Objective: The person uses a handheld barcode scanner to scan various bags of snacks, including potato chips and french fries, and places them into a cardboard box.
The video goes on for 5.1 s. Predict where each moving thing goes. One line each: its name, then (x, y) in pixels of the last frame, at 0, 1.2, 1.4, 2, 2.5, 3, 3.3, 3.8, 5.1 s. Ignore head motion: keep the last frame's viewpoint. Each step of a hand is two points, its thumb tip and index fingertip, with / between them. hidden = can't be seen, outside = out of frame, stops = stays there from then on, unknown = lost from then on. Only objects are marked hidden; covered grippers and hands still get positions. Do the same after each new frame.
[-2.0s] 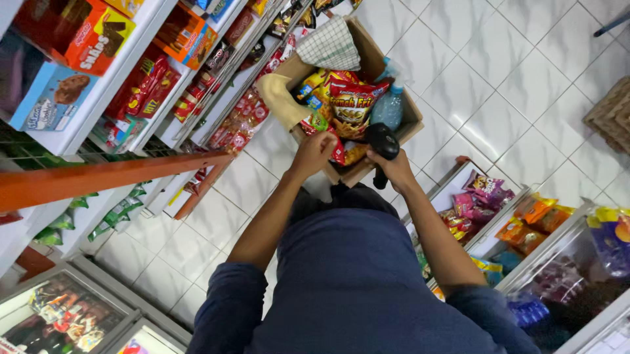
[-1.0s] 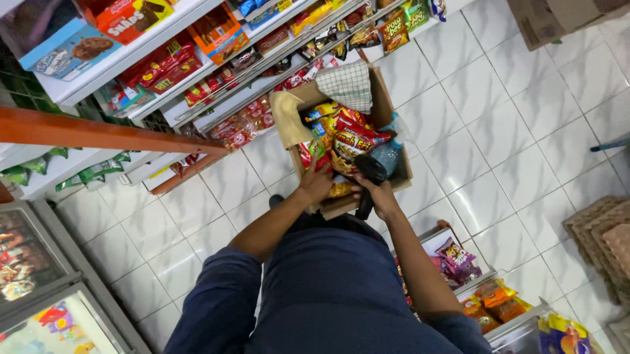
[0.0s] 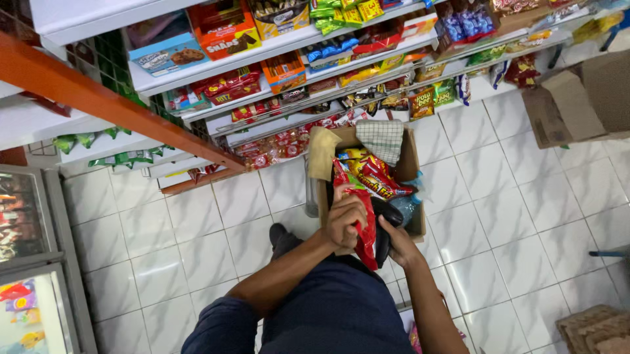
black handheld barcode scanner: (387, 216) (346, 147) (344, 145) (310, 134) (277, 143) (257, 147) (244, 144) (207, 171) (324, 173)
red French Fries snack bag: (356, 214) (291, 165) (289, 163) (256, 158) (214, 152) (205, 153) (198, 150) (114, 154) (279, 155)
left hand: (352, 227)/(358, 226) (276, 194)/(265, 150) (273, 188)/(261, 146) (234, 170)/(206, 135) (181, 162)/(148, 143) (145, 184)/(171, 165) (193, 188)/(216, 173) (129, 183)/(141, 165) (262, 180)/(263, 167)
right hand: (381, 217)/(374, 215) (320, 170)/(334, 141) (319, 164)/(332, 139) (281, 155)/(295, 128) (262, 167)/(268, 143) (238, 173)/(247, 155) (223, 170)/(231, 146) (195, 189)/(201, 187) (308, 182)/(315, 178)

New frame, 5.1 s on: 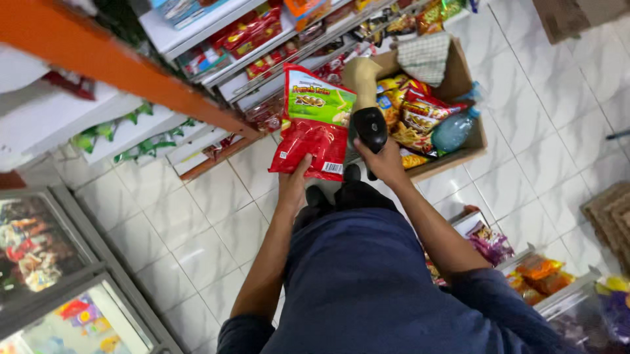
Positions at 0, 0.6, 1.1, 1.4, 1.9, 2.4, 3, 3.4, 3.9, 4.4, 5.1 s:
black handheld barcode scanner: (369, 130) (402, 129) stops
red French Fries snack bag: (315, 124) (377, 101) (372, 95) (366, 86) (363, 75) (374, 76) (417, 86) (394, 95) (404, 126) (389, 126) (375, 99)
white checkered cloth: (425, 58) (425, 58) (420, 48) (399, 80) (396, 75) (432, 53) (459, 97) (514, 92) (513, 89) (475, 138) (505, 152)
left hand: (307, 156)/(300, 143) (369, 125)/(360, 118) (367, 118)/(355, 112) (367, 115)/(362, 106) (362, 110)/(360, 97) (380, 113)/(377, 101) (390, 126)/(370, 80) (385, 111)/(373, 93) (406, 140)/(399, 121) (378, 139)/(369, 122) (345, 107)/(349, 107)
right hand: (356, 144)/(361, 137) (409, 87)/(415, 79) (426, 50)/(443, 43) (396, 114)/(401, 93) (383, 114)/(383, 92) (408, 98)/(415, 73) (421, 108)/(428, 88) (466, 110)/(481, 99) (437, 134)/(444, 115) (423, 165)/(429, 153) (404, 121)/(405, 101)

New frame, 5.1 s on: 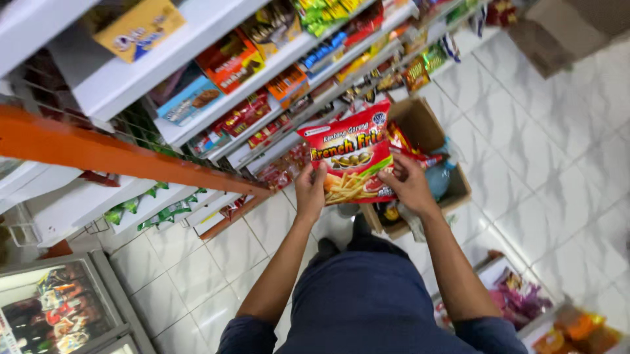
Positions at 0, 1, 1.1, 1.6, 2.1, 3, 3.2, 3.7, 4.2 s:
red French Fries snack bag: (349, 155) outside outside outside outside outside hidden hidden hidden
white checkered cloth: (417, 226) (417, 226) (417, 226) (417, 226) (417, 226) (417, 226) (417, 226) (417, 226) (490, 162)
left hand: (323, 164)/(328, 163) outside outside outside outside outside (309, 73)/(299, 33) (398, 189)/(397, 186) (411, 192)/(409, 190)
right hand: (380, 174)/(380, 155) outside outside outside outside outside (337, 55)/(326, 20) (422, 182)/(420, 175) (443, 195)/(447, 180)

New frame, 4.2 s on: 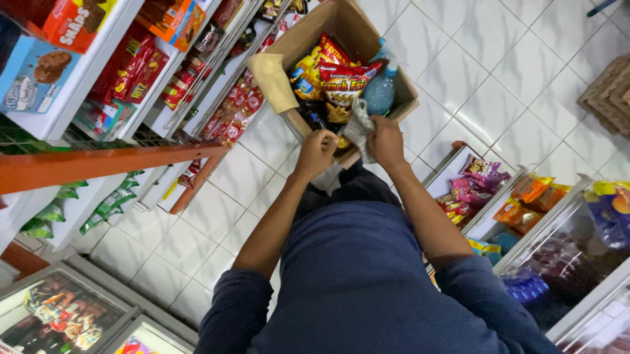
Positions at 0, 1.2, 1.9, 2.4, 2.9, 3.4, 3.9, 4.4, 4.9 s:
dark red and black French Fries snack bag: (345, 91) (326, 104) (334, 93) (356, 97) (354, 103) (337, 109) (349, 116) (351, 86) (334, 98)
white checkered cloth: (358, 126) (382, 108) (382, 102) (405, 66) (394, 83) (379, 96) (386, 158) (367, 119) (404, 96)
left hand: (336, 141)/(334, 138) (327, 112)/(317, 108) (333, 98)/(303, 89) (359, 99)/(339, 79) (352, 105)/(336, 84) (324, 101)/(313, 81) (326, 101)/(329, 91) (360, 118)/(340, 94) (330, 109)/(320, 93)
right hand: (372, 132)/(372, 115) (400, 103)/(398, 97) (384, 111)/(398, 85) (393, 100)/(404, 71) (386, 114)/(394, 86) (385, 123)/(386, 94) (375, 142)/(386, 101) (361, 132)/(377, 102) (402, 109)/(415, 87)

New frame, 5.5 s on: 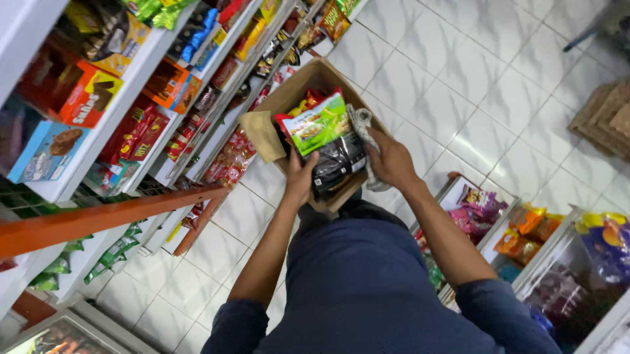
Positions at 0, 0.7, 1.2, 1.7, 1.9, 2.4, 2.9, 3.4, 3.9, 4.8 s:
black handheld barcode scanner: hidden hidden hidden (305, 159) (305, 159) (292, 161) (286, 137) (314, 146) (346, 136) (341, 131)
dark red and black French Fries snack bag: (323, 141) (303, 144) (282, 163) (265, 177) (260, 177) (240, 184) (216, 172) (229, 165) (272, 152) (303, 147)
white checkered cloth: (366, 141) (365, 146) (383, 141) stops
blue spray bottle: hidden (344, 143) (339, 136) (333, 135) (321, 131) stops
left hand: (316, 153)/(303, 136) (293, 155)/(281, 142) (273, 173)/(261, 162) (271, 188)/(250, 178) (266, 188)/(247, 180) (253, 198)/(233, 191) (225, 185)/(212, 174) (236, 174)/(221, 161) (276, 170)/(262, 149) (296, 161)/(309, 155)
right hand: (368, 148)/(368, 127) (371, 155)/(375, 135) (343, 153)/(345, 134) (333, 154)/(342, 149) (319, 170)/(320, 159) (296, 156)/(288, 142) (294, 148)/(294, 123) (320, 152)/(318, 140) (336, 157)/(341, 142) (328, 156)/(331, 141)

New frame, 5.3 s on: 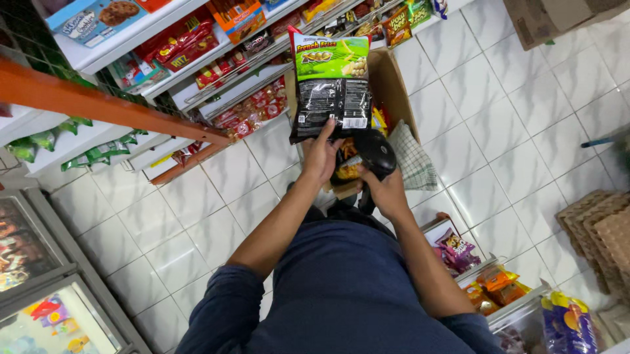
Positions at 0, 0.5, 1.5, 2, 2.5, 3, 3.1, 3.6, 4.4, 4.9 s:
black handheld barcode scanner: (375, 154) (382, 107) hidden hidden hidden outside outside (407, 111) (418, 115) (437, 101)
dark red and black French Fries snack bag: (331, 87) (344, 75) hidden hidden hidden hidden hidden hidden hidden hidden
yellow Twistko snack bag: (377, 120) (377, 120) (377, 120) (377, 120) (377, 120) (377, 120) (377, 120) (377, 120) (392, 76) (382, 45)
left hand: (332, 123)/(323, 112) (333, 124)/(311, 96) unknown
right hand: (358, 169)/(360, 166) (344, 127)/(364, 96) outside unknown

